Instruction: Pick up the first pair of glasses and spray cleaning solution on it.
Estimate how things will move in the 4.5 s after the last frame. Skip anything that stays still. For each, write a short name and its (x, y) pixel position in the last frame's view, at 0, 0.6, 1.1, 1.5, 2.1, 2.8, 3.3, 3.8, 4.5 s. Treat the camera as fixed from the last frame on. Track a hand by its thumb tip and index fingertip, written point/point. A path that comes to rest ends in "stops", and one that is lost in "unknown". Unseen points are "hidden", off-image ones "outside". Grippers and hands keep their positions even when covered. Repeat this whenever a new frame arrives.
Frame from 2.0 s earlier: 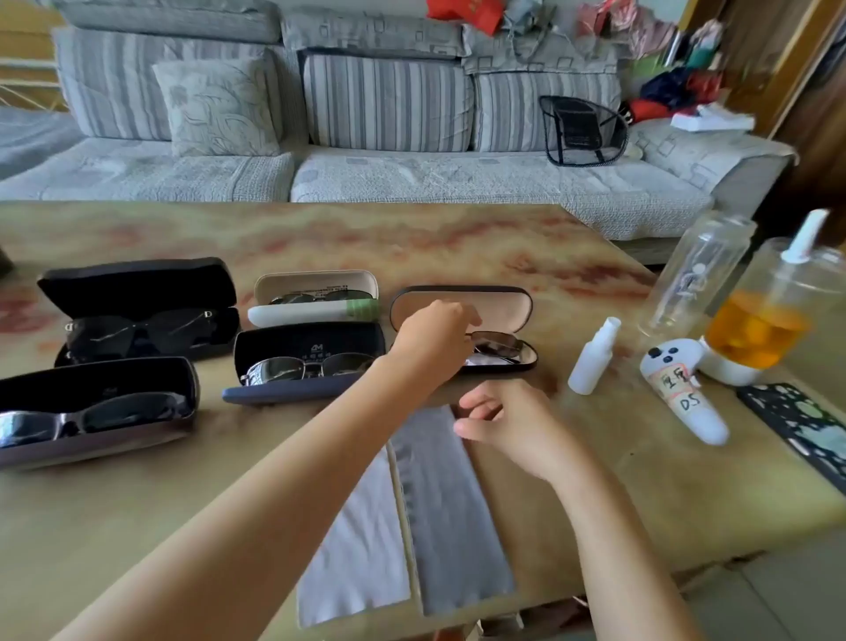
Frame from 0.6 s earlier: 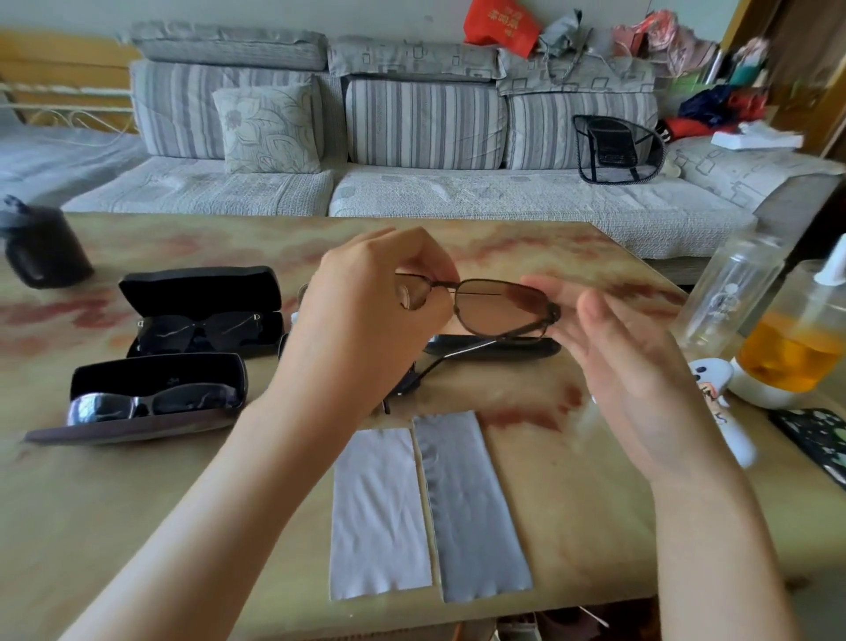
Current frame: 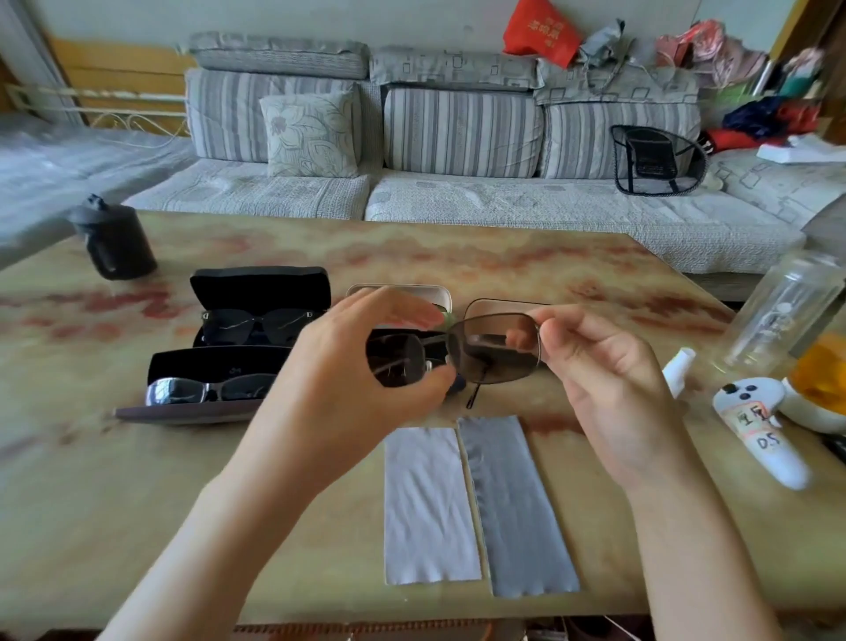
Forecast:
brown-tinted metal-frame sunglasses: (444, 349) (435, 357) (482, 389) (470, 386) (434, 369) (423, 367) (424, 369) (424, 370) (414, 368)
small white spray bottle: (675, 373) (675, 373) (675, 373) (661, 384) (580, 392) (554, 410) (529, 401) (507, 398) (543, 388)
left hand: (455, 374)/(447, 327) (413, 420)/(408, 331) (465, 444)/(461, 357) (455, 440)/(448, 355) (415, 428)/(409, 346) (405, 421)/(398, 339) (408, 423)/(397, 344) (412, 419)/(396, 344) (402, 416)/(385, 342)
right hand: (554, 330)/(522, 323) (546, 331)/(514, 326) (657, 378)/(710, 360) (640, 384)/(665, 382) (584, 346)/(551, 360) (529, 381)/(533, 324) (514, 393)/(508, 342) (498, 383)/(498, 329) (546, 370)/(570, 305)

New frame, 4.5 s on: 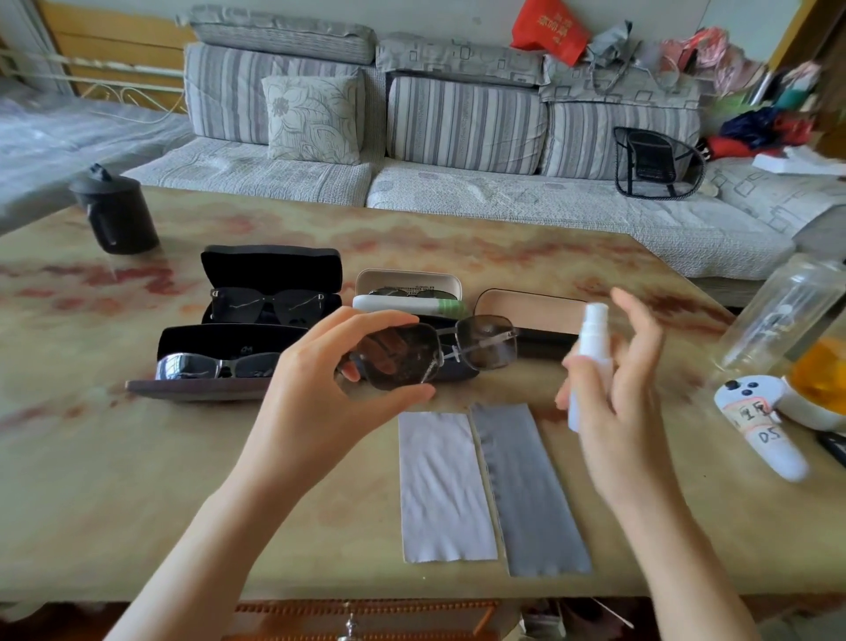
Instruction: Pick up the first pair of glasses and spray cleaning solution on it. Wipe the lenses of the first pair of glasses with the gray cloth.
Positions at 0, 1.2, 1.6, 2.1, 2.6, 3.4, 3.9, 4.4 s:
brown-tinted metal-frame sunglasses: (447, 348) (441, 349) (424, 343) (422, 348) (433, 364) (416, 371) (423, 387) (434, 379)
small white spray bottle: (591, 366) (618, 406) stops
gray cleaning cloth: (527, 488) (527, 488) (529, 492) (536, 422) (474, 323) (470, 381) (476, 436) (499, 436)
left hand: (432, 395)/(420, 320) (424, 399)/(418, 321) (408, 392)/(399, 315) (400, 401)/(395, 318) (408, 413)/(411, 332) (403, 418)/(409, 337) (406, 440)/(419, 352) (400, 433)/(409, 342)
right hand: (576, 355)/(605, 291) (506, 404)/(490, 384) (495, 411)/(504, 408) (548, 351)/(554, 365) (482, 303)/(504, 305) (481, 349)/(463, 328) (457, 410)/(467, 424) (485, 447)/(490, 419)

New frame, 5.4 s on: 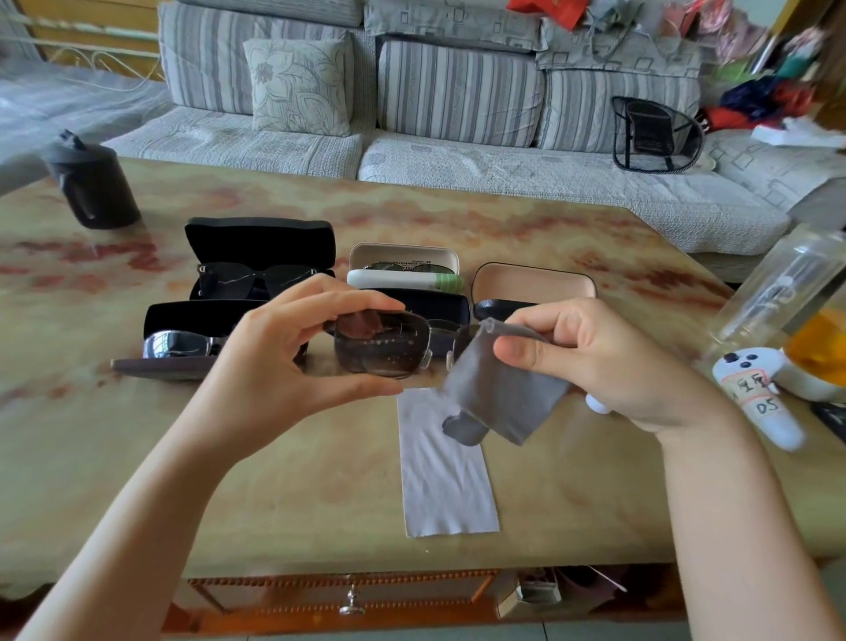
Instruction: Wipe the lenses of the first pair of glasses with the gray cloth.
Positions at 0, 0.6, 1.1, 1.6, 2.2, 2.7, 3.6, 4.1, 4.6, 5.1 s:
brown-tinted metal-frame sunglasses: (434, 342) (436, 351) (428, 335) (436, 341) (428, 331) (440, 340) (482, 359) (494, 360) (475, 348) (461, 342)
gray cleaning cloth: (502, 386) (483, 399) (497, 366) (492, 385) (500, 360) (528, 326) (433, 350) (430, 358) (414, 375) (403, 365)
left hand: (402, 392)/(407, 303) (414, 402)/(422, 313) (397, 385)/(396, 293) (407, 389)/(402, 301) (399, 379)/(391, 291) (406, 386)/(404, 299) (415, 399)/(402, 298) (387, 322)/(388, 256) (436, 360)/(453, 334) (430, 359)/(434, 327)
right hand: (497, 351)/(488, 369) (441, 391)/(479, 382) (491, 324)/(470, 345) (475, 394)/(476, 362) (501, 319)/(483, 335) (538, 278)/(503, 303) (487, 332)/(480, 343) (473, 333)/(472, 340) (442, 375)/(441, 337) (447, 388)/(450, 312)

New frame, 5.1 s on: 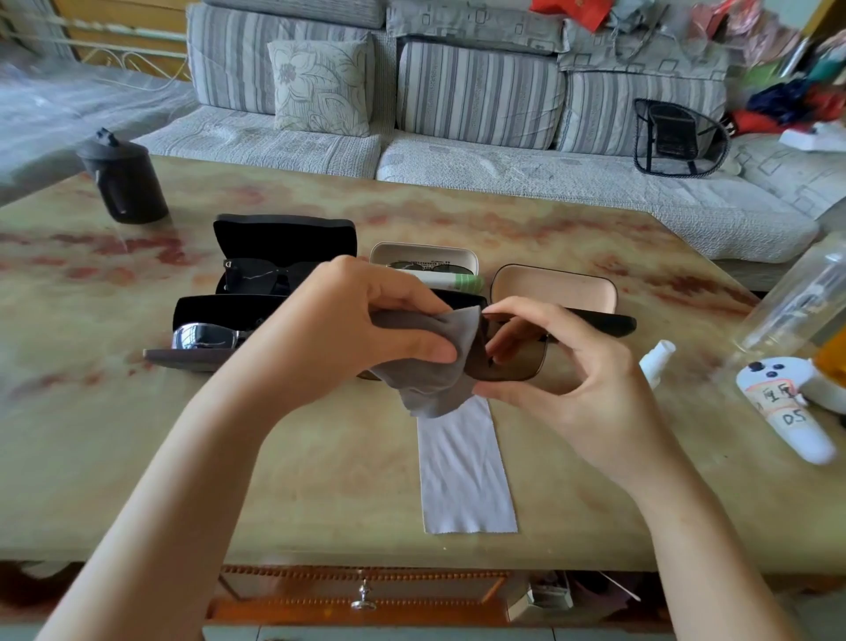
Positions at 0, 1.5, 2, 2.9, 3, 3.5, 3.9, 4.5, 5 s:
brown-tinted metal-frame sunglasses: (486, 341) (473, 328) (486, 348) (483, 329) (481, 328) (480, 329) (487, 330) (487, 334) (483, 339)
gray cleaning cloth: (430, 362) (397, 361) (421, 370) (411, 338) (408, 338) (414, 340) (416, 356) stops
left hand: (455, 357)/(461, 325) (411, 304)/(425, 299) (439, 396)/(472, 324) (469, 373)/(452, 301) (466, 367)/(450, 304) (468, 365)/(448, 304) (469, 334)/(460, 302) (456, 363)/(457, 306) (455, 371)/(455, 321)
right hand: (472, 386)/(476, 311) (494, 381)/(513, 304) (494, 399)/(510, 320) (510, 392)/(532, 307) (510, 390)/(531, 309) (511, 390)/(533, 306) (511, 383)/(526, 303) (508, 387)/(525, 308) (510, 389)/(523, 309)

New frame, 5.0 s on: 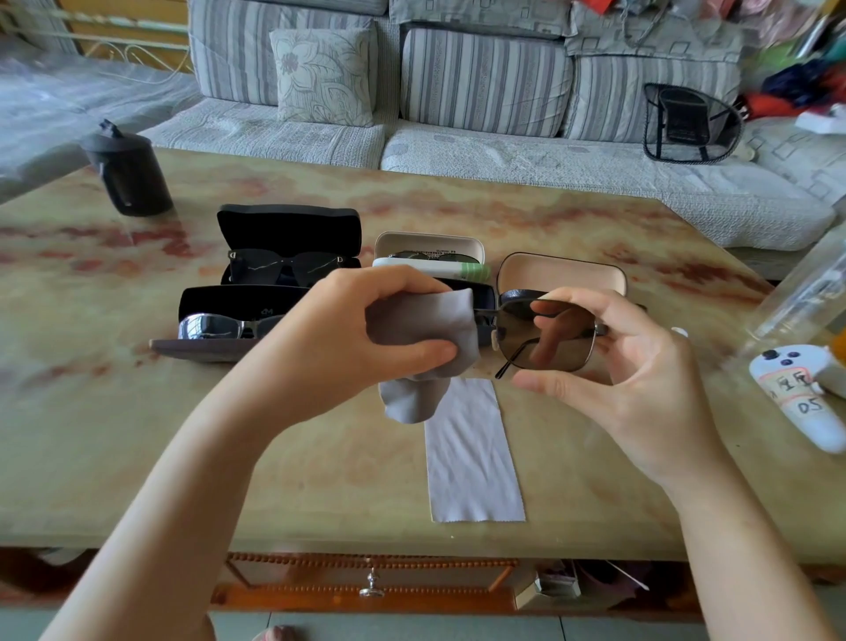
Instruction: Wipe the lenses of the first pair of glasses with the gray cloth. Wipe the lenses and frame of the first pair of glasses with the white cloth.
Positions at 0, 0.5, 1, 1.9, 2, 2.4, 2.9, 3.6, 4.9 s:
brown-tinted metal-frame sunglasses: (490, 325) (485, 322) (486, 322) (495, 325) (497, 325) (484, 322) (482, 325) (500, 316) (556, 298)
gray cleaning cloth: (423, 341) (413, 338) (413, 339) (421, 333) (420, 333) (400, 331) (399, 352) (336, 233) (554, 448)
left hand: (461, 358)/(461, 307) (441, 356)/(459, 295) (437, 355)/(459, 290) (474, 332)/(443, 303) (471, 312)/(447, 301) (430, 317)/(432, 293) (445, 338)/(423, 324) (299, 194)/(320, 219) (537, 420)/(545, 405)
right hand: (518, 376)/(531, 294) (514, 374)/(532, 297) (519, 374)/(539, 296) (511, 378)/(528, 293) (512, 380)/(529, 291) (515, 371)/(532, 292) (513, 373)/(531, 291) (526, 362)/(540, 288) (579, 348)/(605, 279)

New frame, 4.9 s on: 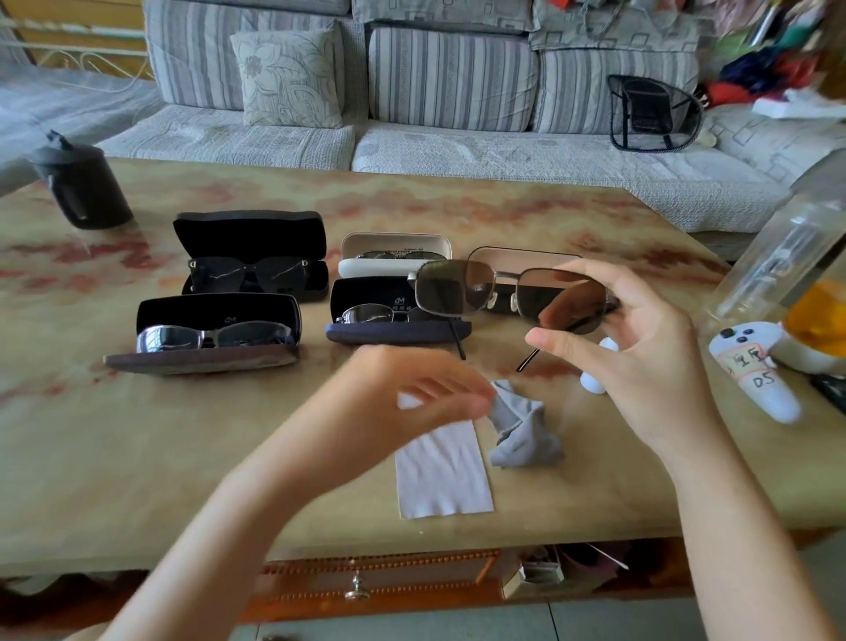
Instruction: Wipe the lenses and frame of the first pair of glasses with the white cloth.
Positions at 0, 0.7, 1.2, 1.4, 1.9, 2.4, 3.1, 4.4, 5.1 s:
brown-tinted metal-frame sunglasses: (505, 289) (427, 321) (387, 312) (377, 311) (378, 325) (379, 328) (400, 349) (415, 358) (412, 359)
white cleaning cloth: (442, 460) (442, 460) (442, 460) (433, 445) (441, 356) (372, 335) (427, 398) (415, 403) (417, 405)
left hand: (491, 410)/(500, 395) (399, 366)/(398, 288) (358, 358)/(357, 282) (352, 359)/(344, 280) (353, 370)/(349, 292) (353, 373)/(358, 295) (377, 397)/(394, 316) (390, 400)/(404, 318) (397, 401)/(413, 326)
right hand: (529, 337)/(551, 268) (452, 373)/(467, 288) (457, 368)/(444, 360) (424, 381)/(429, 367) (478, 286)/(486, 294) (429, 369)/(433, 366) (436, 386)/(430, 367) (450, 383)/(438, 391) (409, 378)/(445, 393)

